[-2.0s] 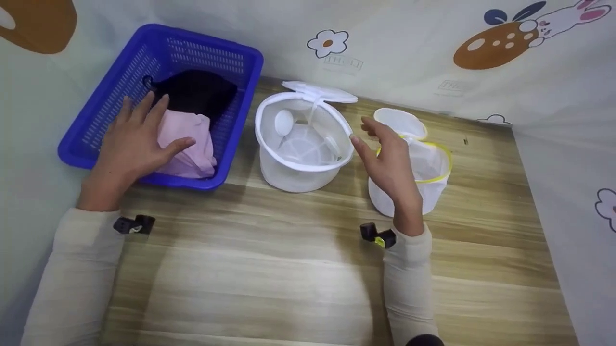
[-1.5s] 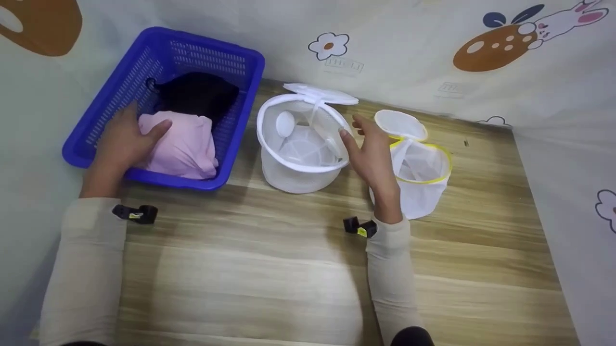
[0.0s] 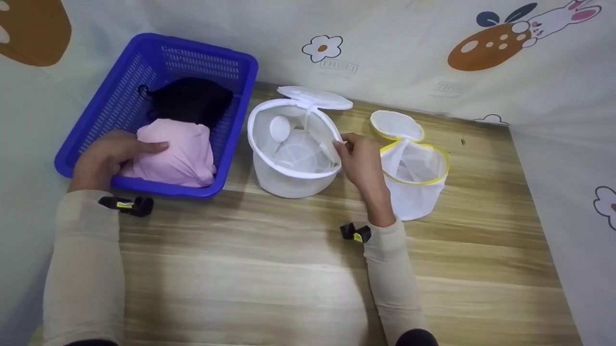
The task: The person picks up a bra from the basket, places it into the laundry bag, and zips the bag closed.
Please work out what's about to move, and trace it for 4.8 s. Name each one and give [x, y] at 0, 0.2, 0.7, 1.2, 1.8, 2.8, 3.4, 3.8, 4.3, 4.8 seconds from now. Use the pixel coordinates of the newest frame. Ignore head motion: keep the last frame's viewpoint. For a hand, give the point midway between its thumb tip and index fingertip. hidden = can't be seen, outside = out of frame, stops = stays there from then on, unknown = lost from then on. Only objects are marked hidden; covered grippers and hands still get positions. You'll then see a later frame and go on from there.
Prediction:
pink bra: [175, 153] [174, 152] [175, 153] [174, 149] [168, 145] [173, 133] [171, 116] [177, 112] [197, 104] [198, 97]
left hand: [152, 152] [155, 153] [157, 153] [160, 145] [160, 141] [159, 125] [163, 112] [171, 108] [184, 100] [186, 92]

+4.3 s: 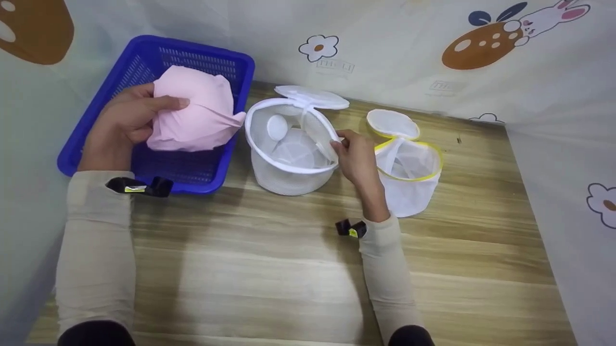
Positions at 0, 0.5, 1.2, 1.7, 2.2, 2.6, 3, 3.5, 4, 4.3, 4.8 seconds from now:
pink bra: [194, 109] [200, 100] [235, 93] [264, 92] [281, 102] [297, 118] [299, 133] [304, 143] [307, 145] [306, 147] [311, 150]
white mesh laundry bag with white rim: [292, 147] [292, 148] [293, 150] [293, 154] [293, 157] stops
left hand: [182, 101] [185, 93] [224, 87] [255, 89] [269, 104] [283, 121] [283, 137] [287, 149] [291, 153] stops

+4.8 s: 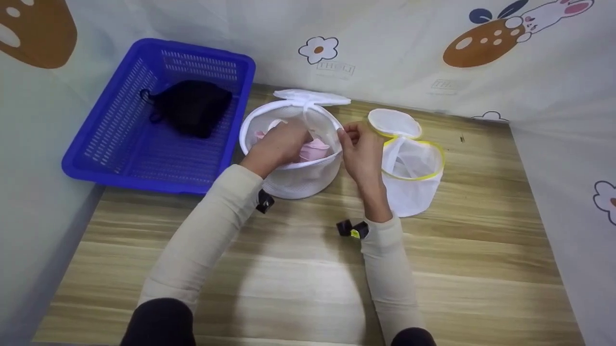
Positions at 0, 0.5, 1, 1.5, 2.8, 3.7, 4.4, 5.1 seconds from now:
pink bra: [312, 150] [310, 154] [304, 149] [285, 148] stops
left hand: [294, 156] [294, 158] [293, 145] [262, 136] [252, 139] [248, 139] [244, 139] [243, 140]
right hand: [337, 133] [340, 132] [340, 132] [343, 133] [349, 140] [347, 131] [338, 119] [335, 121]

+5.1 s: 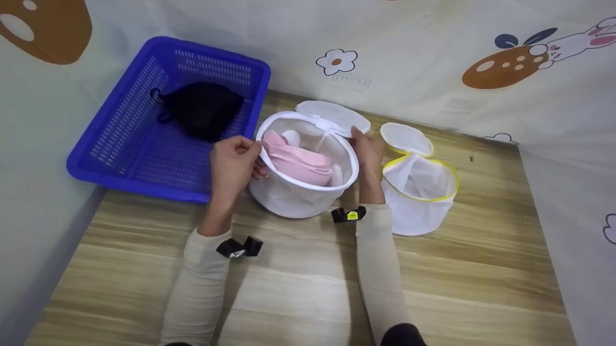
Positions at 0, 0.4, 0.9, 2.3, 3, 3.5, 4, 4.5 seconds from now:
right hand: [347, 134] [346, 139] [350, 138] [360, 123] [364, 122] [365, 124] stops

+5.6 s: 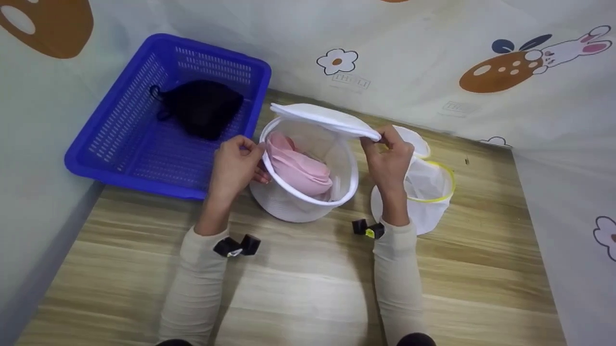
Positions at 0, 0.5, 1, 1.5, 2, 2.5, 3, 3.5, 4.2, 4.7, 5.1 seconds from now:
left hand: [259, 152] [257, 145] [258, 145] [262, 149] [254, 153] [250, 156] [248, 159] [256, 152] [265, 148] [268, 145] [278, 136]
right hand: [364, 138] [358, 139] [349, 146] [344, 159] [344, 157] [343, 147] [335, 154] stops

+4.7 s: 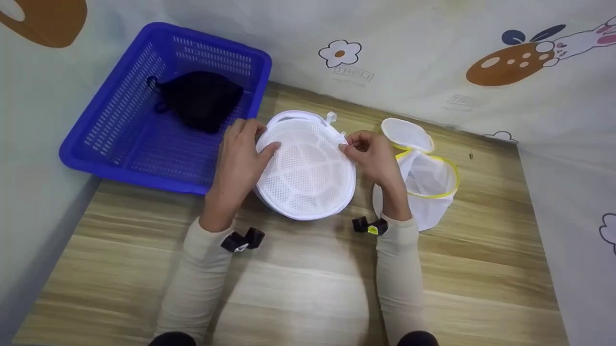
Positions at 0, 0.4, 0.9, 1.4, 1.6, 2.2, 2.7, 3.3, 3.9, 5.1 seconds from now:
white mesh laundry bag with white rim: [305, 166] [305, 170] [307, 175] stops
left hand: [268, 139] [279, 130] [285, 134] [285, 137] [286, 137] [287, 138] [283, 139] stops
right hand: [339, 150] [339, 152] [336, 148] [336, 139] [333, 137] [338, 137] [340, 138] [339, 141] [339, 144] [349, 149]

